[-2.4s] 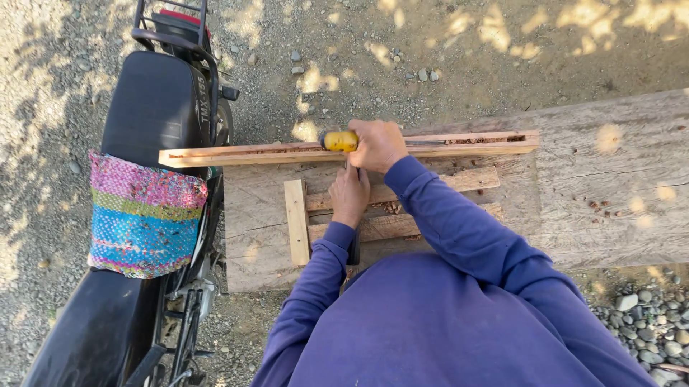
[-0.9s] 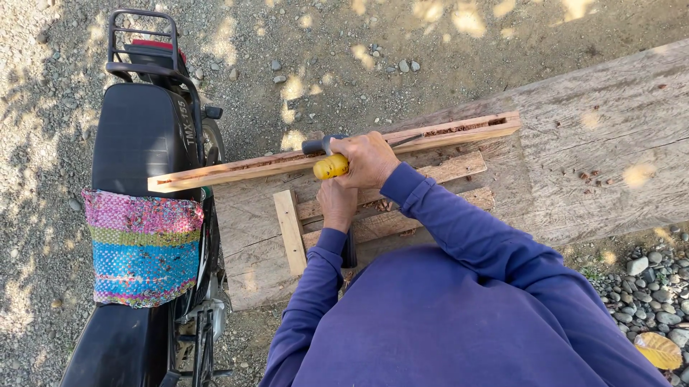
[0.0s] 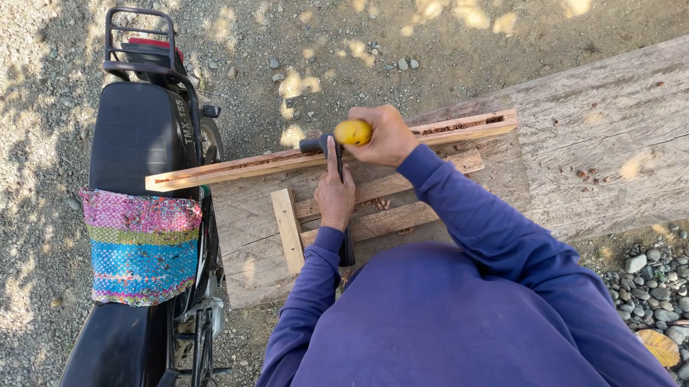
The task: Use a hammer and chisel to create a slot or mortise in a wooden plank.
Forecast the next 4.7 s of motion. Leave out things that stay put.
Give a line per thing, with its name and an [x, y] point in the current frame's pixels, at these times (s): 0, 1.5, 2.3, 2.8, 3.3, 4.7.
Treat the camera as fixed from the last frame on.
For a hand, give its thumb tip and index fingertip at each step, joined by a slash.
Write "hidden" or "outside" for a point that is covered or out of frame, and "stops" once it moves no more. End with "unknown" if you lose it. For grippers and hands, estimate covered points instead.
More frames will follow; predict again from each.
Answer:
black claw hammer: [338, 185] [387, 98] [369, 88] [367, 99] [370, 150] [341, 193]
yellow-handled chisel: [368, 134] [427, 82] [431, 84] [425, 90] [423, 104] [370, 132]
left hand: [346, 168]/[328, 146] [411, 79]/[414, 9] [439, 73]/outside [401, 76]/outside [400, 127]/[391, 61] [347, 170]/[324, 145]
right hand: [343, 140]/[352, 132] [401, 79]/[405, 74] [403, 82]/[407, 80] [407, 82]/[406, 83] [399, 80]/[400, 76] [351, 132]/[358, 123]

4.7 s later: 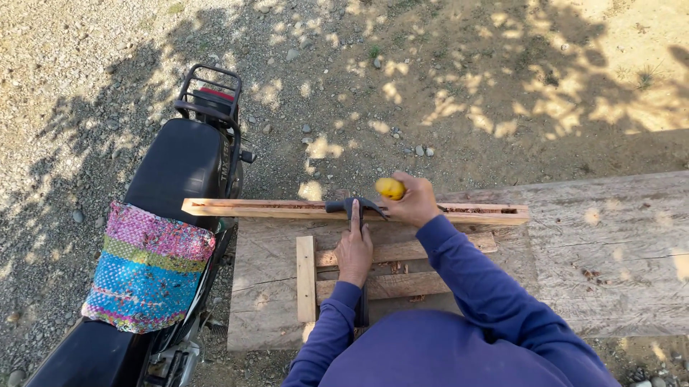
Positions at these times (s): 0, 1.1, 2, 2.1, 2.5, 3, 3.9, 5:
black claw hammer: [357, 245] [355, 236] [354, 235] [355, 235] [354, 233] [354, 234] [352, 233] [415, 216]
yellow-handled chisel: [401, 193] [537, 175] [457, 177] [435, 174] [493, 166] [484, 168] [491, 168] [445, 188]
long slotted wooden plank: [355, 211] [355, 211] [356, 208] [357, 208] [346, 209] [353, 229] stops
left hand: [367, 225]/[352, 199] [363, 218]/[349, 193] [363, 216]/[350, 191] [364, 217]/[351, 191] [364, 216]/[350, 191] [364, 216]/[350, 191] [362, 215]/[349, 190] [447, 207]/[459, 157]
right hand: [383, 191]/[391, 184] [525, 155]/[535, 161] [439, 166]/[447, 167] [423, 165]/[432, 169] [477, 149]/[487, 157] [464, 152]/[478, 156] [474, 148]/[494, 148] [428, 175]/[425, 170]

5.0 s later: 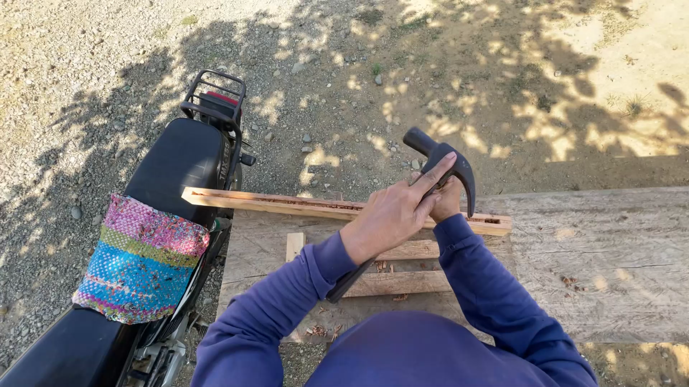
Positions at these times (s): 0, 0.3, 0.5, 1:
black claw hammer: [407, 202] [410, 189] [403, 161] [408, 177]
left hand: [437, 196]/[449, 148] [440, 188]/[452, 130] [437, 175]/[433, 113] [439, 178]/[442, 108]
right hand: [423, 178]/[421, 174] [415, 183]/[418, 183] stops

